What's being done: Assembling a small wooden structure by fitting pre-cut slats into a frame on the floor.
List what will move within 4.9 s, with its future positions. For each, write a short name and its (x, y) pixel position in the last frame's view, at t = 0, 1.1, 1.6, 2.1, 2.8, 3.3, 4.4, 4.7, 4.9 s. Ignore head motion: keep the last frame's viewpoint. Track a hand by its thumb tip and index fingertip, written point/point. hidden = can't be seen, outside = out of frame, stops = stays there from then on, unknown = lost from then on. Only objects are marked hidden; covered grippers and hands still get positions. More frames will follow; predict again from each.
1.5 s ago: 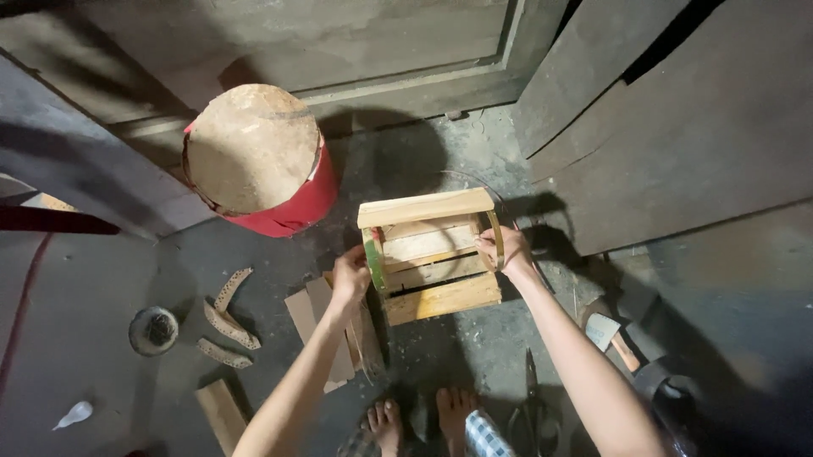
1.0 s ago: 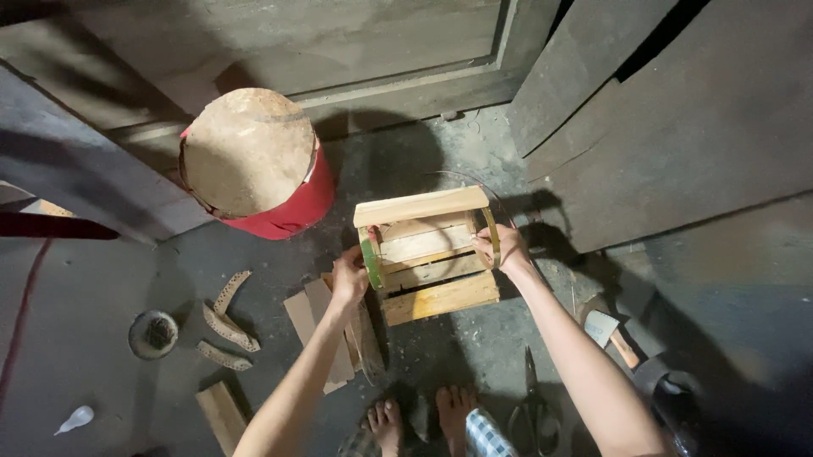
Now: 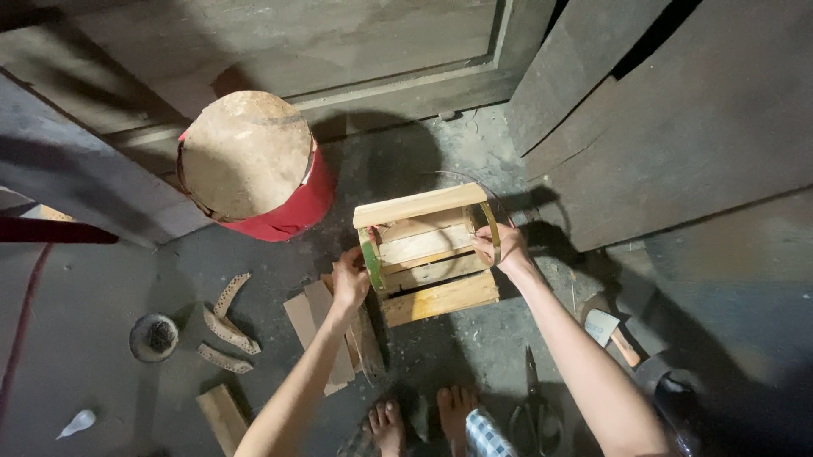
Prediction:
left hand: (372, 268)/(370, 251) (373, 257)/(363, 239) (376, 256)/(363, 236) (376, 254)/(363, 234) (375, 253)/(364, 234) (374, 250)/(365, 231) (373, 254)/(369, 241) stops

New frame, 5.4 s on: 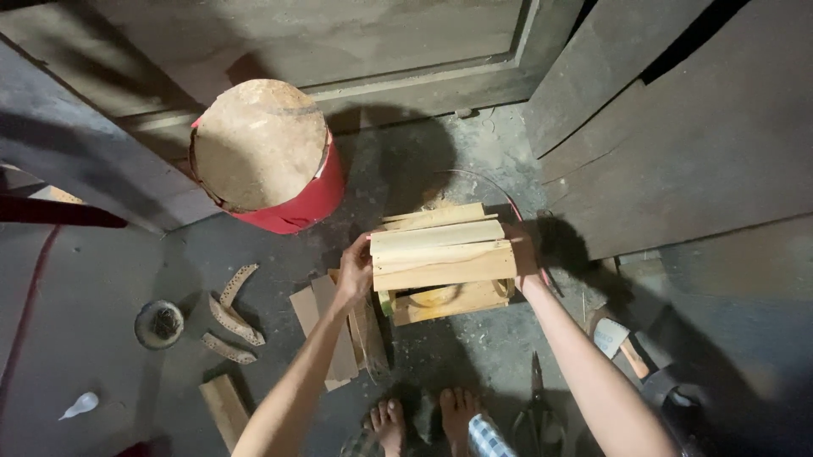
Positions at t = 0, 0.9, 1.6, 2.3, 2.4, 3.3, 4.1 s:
slatted wooden frame with bamboo hoops: (443, 260) (444, 261) (440, 246) (437, 238) (436, 239) (440, 242) (436, 236)
right hand: (498, 230)/(492, 230) (492, 239)/(492, 233) (488, 244)/(493, 237) (482, 238)/(487, 228) stops

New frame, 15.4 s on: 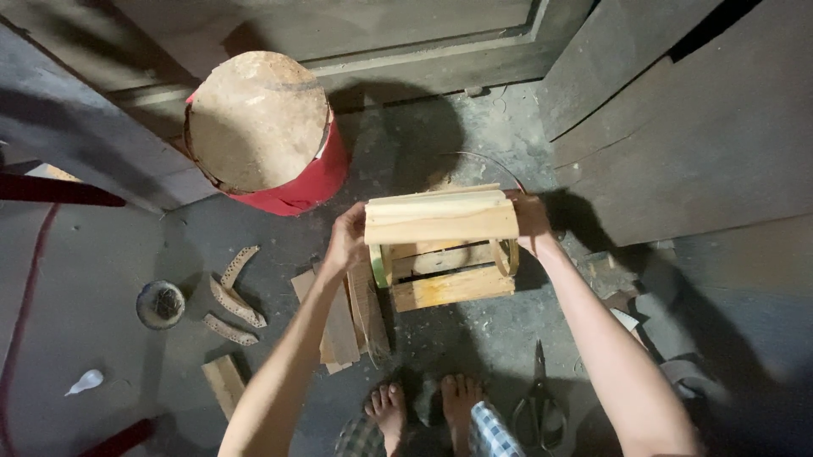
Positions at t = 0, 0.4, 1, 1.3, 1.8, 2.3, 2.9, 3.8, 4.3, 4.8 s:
left hand: (389, 235)/(383, 210) (387, 232)/(382, 210) (384, 229)/(383, 211) (386, 229)/(384, 211) (389, 234)/(386, 215) (385, 237)/(384, 221) (385, 235)/(386, 224) (380, 231)/(379, 213) (338, 254)/(339, 245) (373, 291)/(340, 266)

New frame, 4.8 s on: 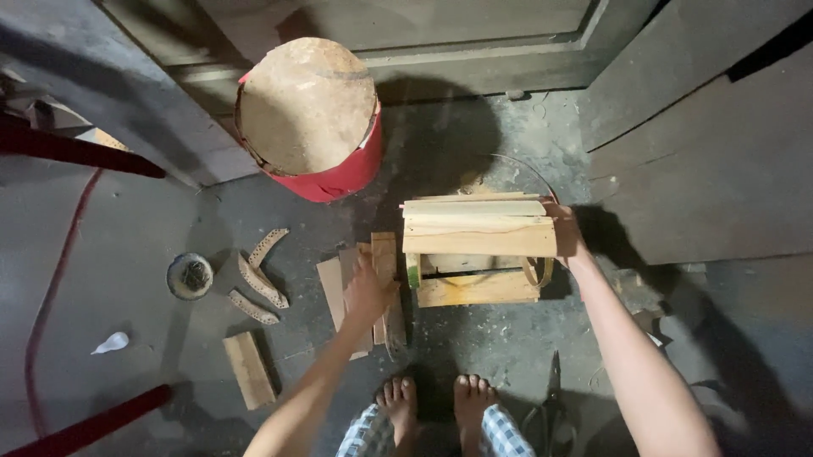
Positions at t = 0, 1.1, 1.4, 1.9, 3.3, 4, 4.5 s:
stack of wooden slats: (363, 292) (354, 295) (333, 298) (301, 304) (315, 302) stops
flat light wooden slat: hidden hidden hidden hidden (305, 301) (329, 300) (329, 300)
left hand: (396, 285)/(365, 257) (383, 292)/(370, 287) (351, 293)/(336, 279) (319, 293)/(297, 289) (308, 314)/(296, 298) (316, 303)/(302, 296) (310, 312)/(285, 307)

